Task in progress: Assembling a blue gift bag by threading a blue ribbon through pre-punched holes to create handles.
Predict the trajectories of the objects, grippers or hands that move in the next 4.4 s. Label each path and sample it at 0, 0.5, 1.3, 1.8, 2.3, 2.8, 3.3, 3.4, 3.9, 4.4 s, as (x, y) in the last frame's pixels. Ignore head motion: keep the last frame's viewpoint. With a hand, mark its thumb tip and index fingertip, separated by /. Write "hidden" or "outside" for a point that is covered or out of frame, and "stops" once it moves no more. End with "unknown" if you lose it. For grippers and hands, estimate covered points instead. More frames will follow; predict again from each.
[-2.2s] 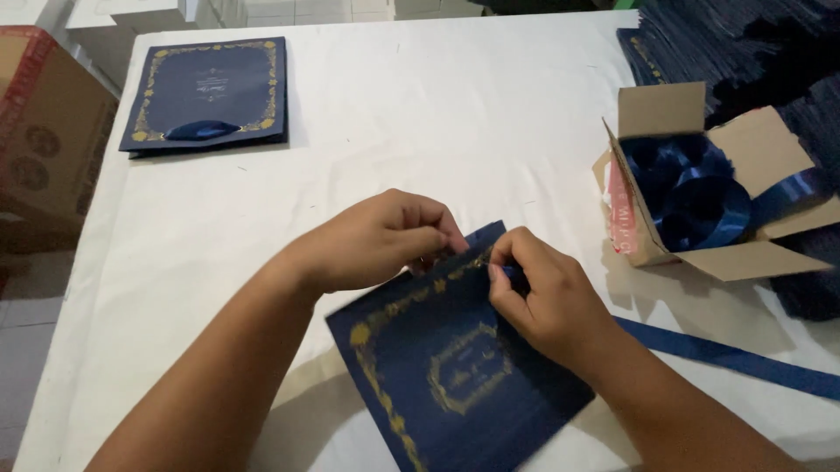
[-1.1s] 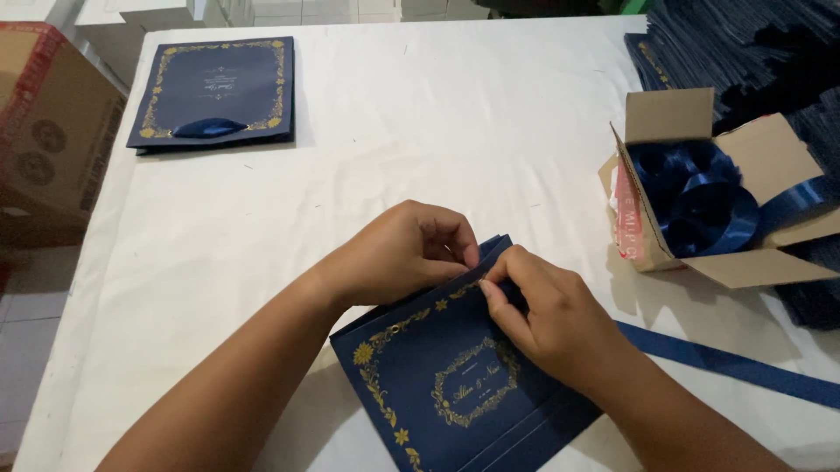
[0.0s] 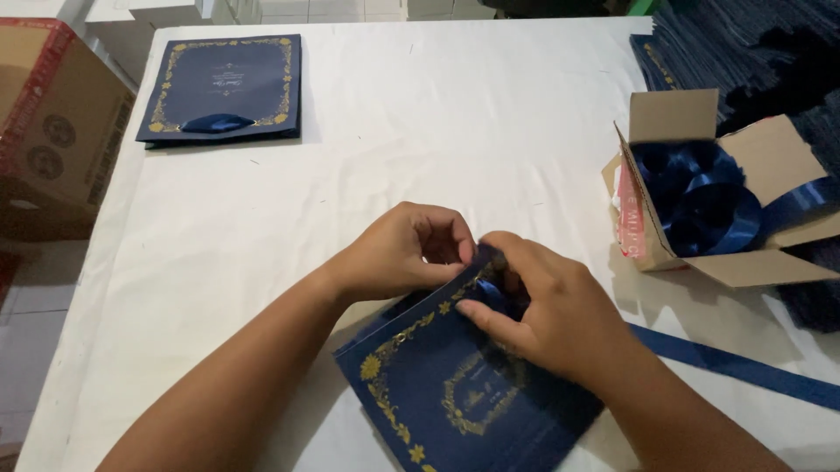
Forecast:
navy gift bag with gold floral print: (478, 378) (473, 386) (473, 389) (468, 405) (521, 418) (514, 413) stops
blue satin ribbon strip: (669, 346) (515, 321) (507, 276) (416, 233) (353, 266) (475, 271) (473, 274) (473, 274) (466, 289) (461, 281)
left hand: (476, 271)/(470, 268) (429, 202)/(432, 193) (512, 304)/(502, 276) (376, 157)/(420, 179) (221, 144)/(293, 145) (488, 258)/(501, 213) (459, 250)/(448, 202) (458, 250)/(455, 216) (453, 259)/(463, 241) (448, 252)/(457, 219)
right hand: (467, 306)/(476, 251) (463, 338)/(502, 283) (529, 268)/(523, 268) (465, 301)/(456, 244) (492, 326)/(481, 246) (474, 280)/(458, 183) (455, 273)/(453, 239) (459, 270)/(457, 251) (469, 252)/(464, 272) (475, 256)/(468, 258)

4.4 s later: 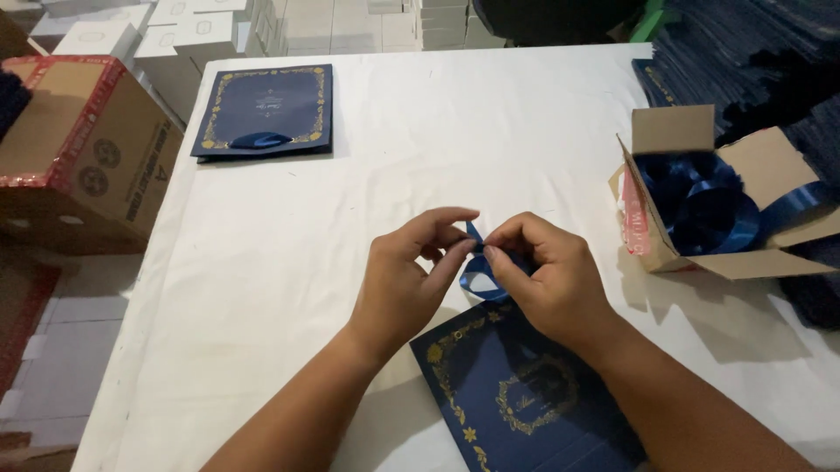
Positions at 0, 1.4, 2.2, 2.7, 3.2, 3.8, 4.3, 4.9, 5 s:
navy gift bag with gold floral print: (530, 391) (530, 391) (530, 391) (530, 391) (530, 396) (527, 338) stops
blue satin ribbon strip: (480, 270) (485, 274) (479, 274) (481, 274) (479, 283) (502, 243) (512, 248) (544, 255) (545, 256)
left hand: (468, 244)/(476, 214) (477, 275)/(481, 264) (469, 251)/(478, 267) (463, 255)/(460, 283) (457, 331)/(450, 332) (457, 291)/(468, 319) (468, 320)/(477, 319) stops
right hand: (492, 248)/(486, 250) (486, 252)/(476, 266) (480, 252)/(475, 259) (482, 258)/(484, 260) (485, 275)/(484, 280) (508, 316)/(506, 315) (501, 326)/(505, 327) (497, 332)/(504, 339) (493, 336)/(502, 342)

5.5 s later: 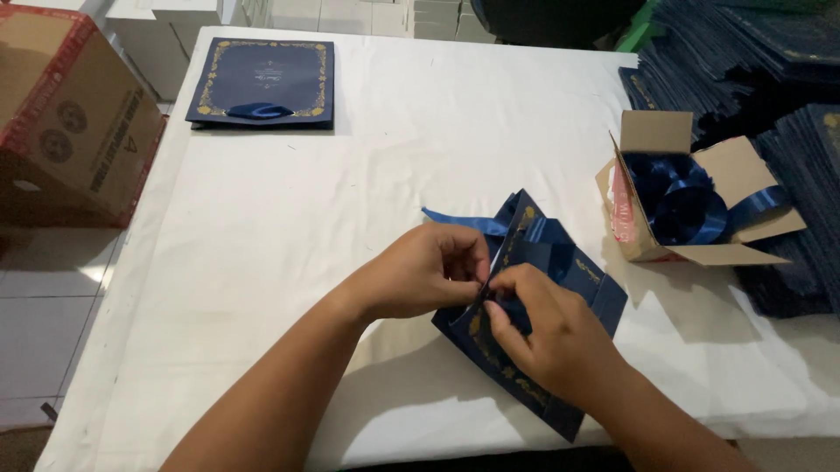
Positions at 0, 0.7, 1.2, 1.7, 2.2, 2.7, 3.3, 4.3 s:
navy gift bag with gold floral print: (533, 309) (526, 320) (519, 318) (497, 356) (467, 358) (467, 358) (476, 359) (473, 351)
blue satin ribbon strip: (543, 239) (502, 243) (486, 279) (479, 308) (461, 285) (462, 285) (462, 272) (463, 262)
left hand: (480, 287)/(480, 288) (441, 240)/(439, 227) (430, 225)/(394, 255) (424, 244)/(409, 248) (427, 201)/(399, 223) (430, 222)/(404, 241) (416, 233)/(402, 236) (428, 185)/(410, 186)
right hand: (492, 309)/(495, 291) (479, 273)/(466, 251) (535, 148)/(530, 158) (483, 238)/(492, 246) (484, 211)/(504, 213) (500, 206)/(519, 235) (489, 213)/(490, 223) (480, 204)/(493, 211)

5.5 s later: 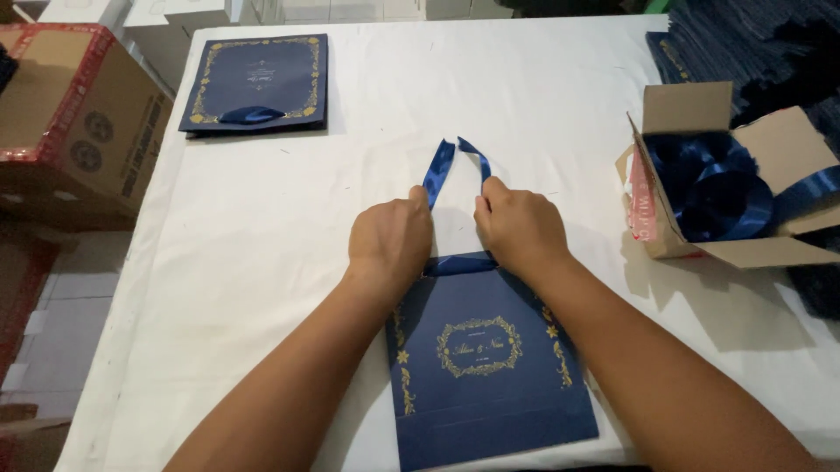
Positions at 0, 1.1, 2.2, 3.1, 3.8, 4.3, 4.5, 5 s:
blue satin ribbon strip: (461, 260) (450, 233) (461, 217) (459, 218) (457, 221) (462, 223) stops
left hand: (411, 230)/(404, 218) (429, 164)/(419, 122) (462, 178)/(432, 124) (443, 172)/(428, 126) (454, 168)/(453, 150) (453, 170)/(455, 150) (455, 169)/(457, 155) (444, 153)/(460, 145)
right hand: (483, 198)/(494, 219) (469, 179)/(463, 175) (461, 181)/(464, 186) (449, 187)/(450, 188) (455, 187)/(453, 181) (464, 177)/(454, 184) (458, 181)/(452, 189) (466, 174)/(462, 185)

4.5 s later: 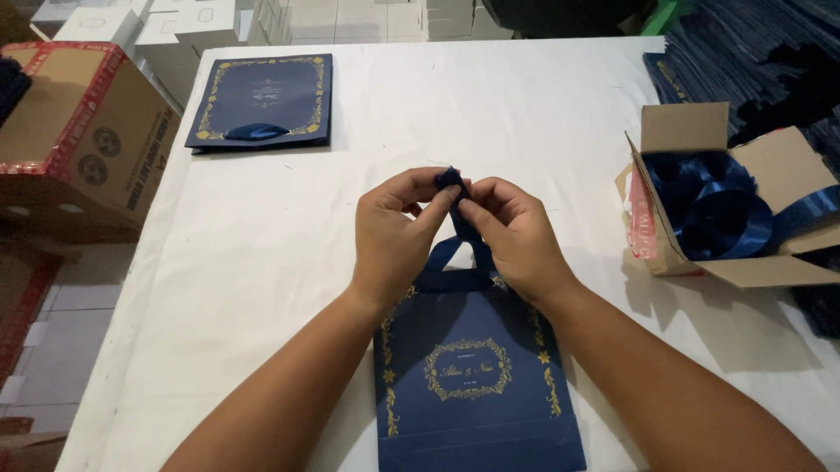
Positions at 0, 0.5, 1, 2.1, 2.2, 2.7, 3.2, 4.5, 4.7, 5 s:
navy gift bag with gold floral print: (470, 372) (470, 372) (470, 372) (470, 372) (470, 372) (470, 372) (470, 372) (463, 320) (462, 324) (459, 329)
blue satin ribbon strip: (465, 241) (468, 241) (469, 244) (458, 243) (467, 236) (450, 235) (442, 235) (448, 228) stops
left hand: (457, 188)/(459, 174) (447, 173)/(462, 165) (465, 210)/(470, 187) (470, 201)/(470, 201) (470, 196)/(470, 198) (444, 173)/(445, 179) (421, 164)/(421, 178) (439, 216)/(426, 157) (433, 230)/(423, 168) (412, 232)/(428, 193)
right hand: (460, 199)/(455, 207) (469, 193)/(465, 203) (460, 204)/(460, 212) (453, 215)/(459, 202) (428, 250)/(456, 190) (441, 226)/(449, 224) (433, 233)/(438, 225) (446, 220)/(448, 225) (433, 221)/(443, 231) (430, 230)/(439, 235)

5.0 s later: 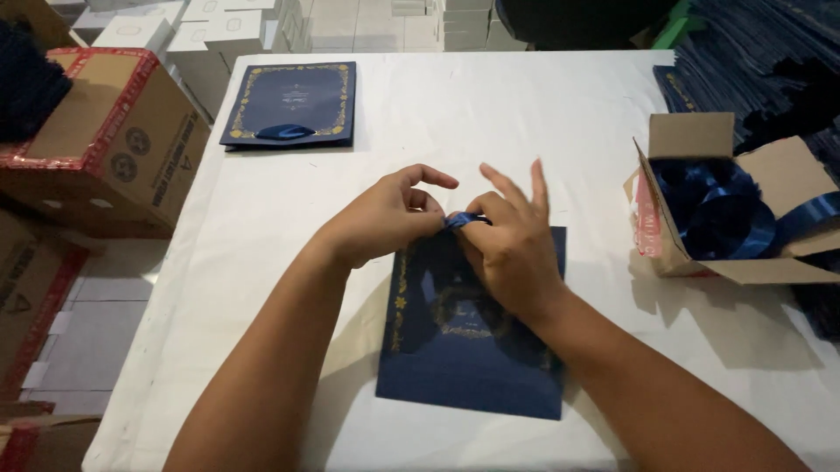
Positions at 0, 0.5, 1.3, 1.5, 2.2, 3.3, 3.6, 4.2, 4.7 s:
navy gift bag with gold floral print: (474, 319) (462, 332) (463, 331) (463, 331) (463, 331) (472, 323) stops
blue satin ribbon strip: (461, 220) (456, 221) (460, 217) (463, 222) (475, 217) (483, 216) (474, 214) (469, 219) (466, 219)
left hand: (433, 225)/(448, 190) (456, 228)/(472, 150) (458, 224)/(481, 167) (453, 225)/(477, 175) (456, 216)/(474, 167) (480, 212)/(477, 200) (468, 200)/(470, 198) (467, 191)/(469, 189) (462, 190)/(468, 194)
right hand: (450, 223)/(458, 228) (465, 229)/(466, 236) (469, 223)/(468, 234) (484, 225)/(471, 232) (466, 220)/(485, 189) (486, 206)/(486, 203) (479, 207)/(483, 200) (478, 204)/(482, 200) (479, 202)/(470, 198)

